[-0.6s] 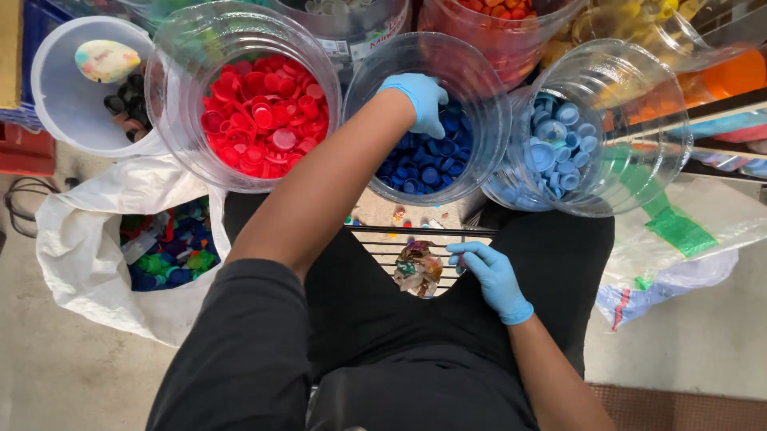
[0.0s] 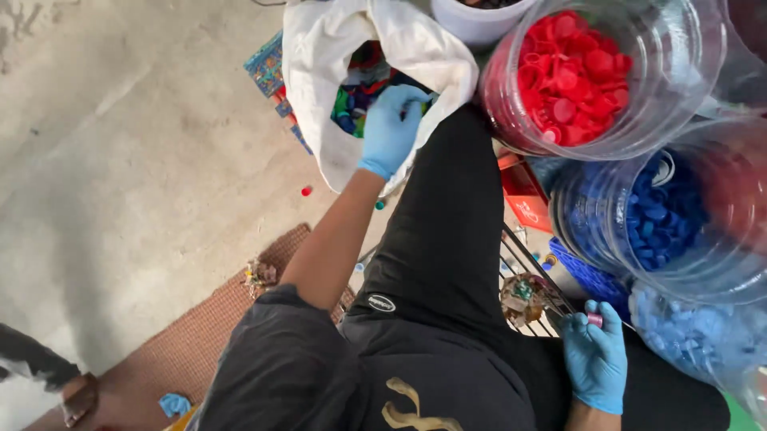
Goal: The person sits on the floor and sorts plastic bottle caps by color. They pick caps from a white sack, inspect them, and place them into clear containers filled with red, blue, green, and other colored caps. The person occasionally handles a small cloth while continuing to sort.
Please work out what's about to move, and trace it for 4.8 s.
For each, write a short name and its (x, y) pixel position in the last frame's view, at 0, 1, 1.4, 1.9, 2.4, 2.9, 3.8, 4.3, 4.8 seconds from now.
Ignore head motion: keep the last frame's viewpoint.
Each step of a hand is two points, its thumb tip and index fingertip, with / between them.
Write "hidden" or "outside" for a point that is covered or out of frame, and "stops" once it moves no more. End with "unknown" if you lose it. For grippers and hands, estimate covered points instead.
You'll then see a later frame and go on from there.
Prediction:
small pink bottle cap: (594, 320) (562, 271) (559, 271) (557, 284) (535, 280) (541, 283) hidden hidden hidden
handful of mixed bottle caps: hidden hidden (380, 120) (369, 123) (557, 189) outside (378, 94) hidden hidden
left hand: (416, 107)/(426, 101) (386, 110)/(384, 104) (375, 84)/(377, 96) (364, 84)/(387, 78) (614, 159)/(611, 168) outside (389, 66)/(392, 79) (413, 105)/(395, 69) unknown
right hand: (590, 329)/(606, 306) (566, 281)/(565, 255) (564, 281)/(567, 253) (562, 288)/(555, 266) (547, 287)/(540, 266) (546, 279)/(546, 269) outside (734, 318)/(721, 316) outside

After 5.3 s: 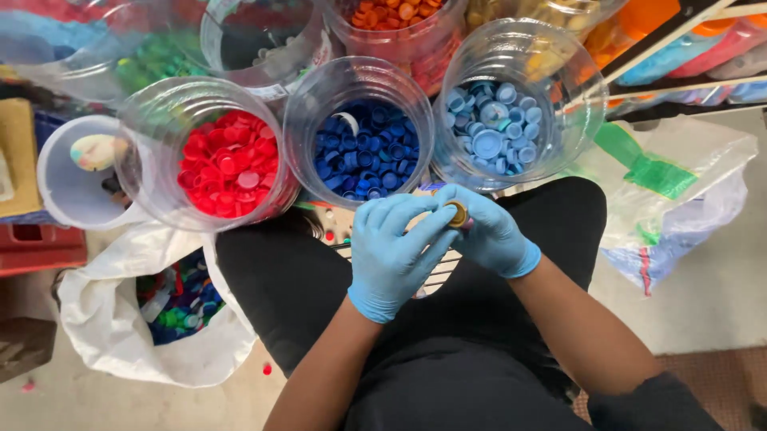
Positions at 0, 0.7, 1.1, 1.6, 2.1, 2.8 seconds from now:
gold bottle cap: (455, 214) (443, 257) (439, 255) (437, 264) (440, 260) (456, 252)
left hand: (454, 226)/(455, 212) (443, 266)/(442, 259) (438, 269)/(440, 269) (431, 278)/(435, 273) (432, 266)/(434, 261) (452, 261)/(455, 261)
right hand: (466, 197)/(431, 203) (436, 247)/(431, 238) (436, 254)/(428, 237) (435, 264)/(427, 244) (441, 257)/(431, 239) (460, 250)/(446, 240)

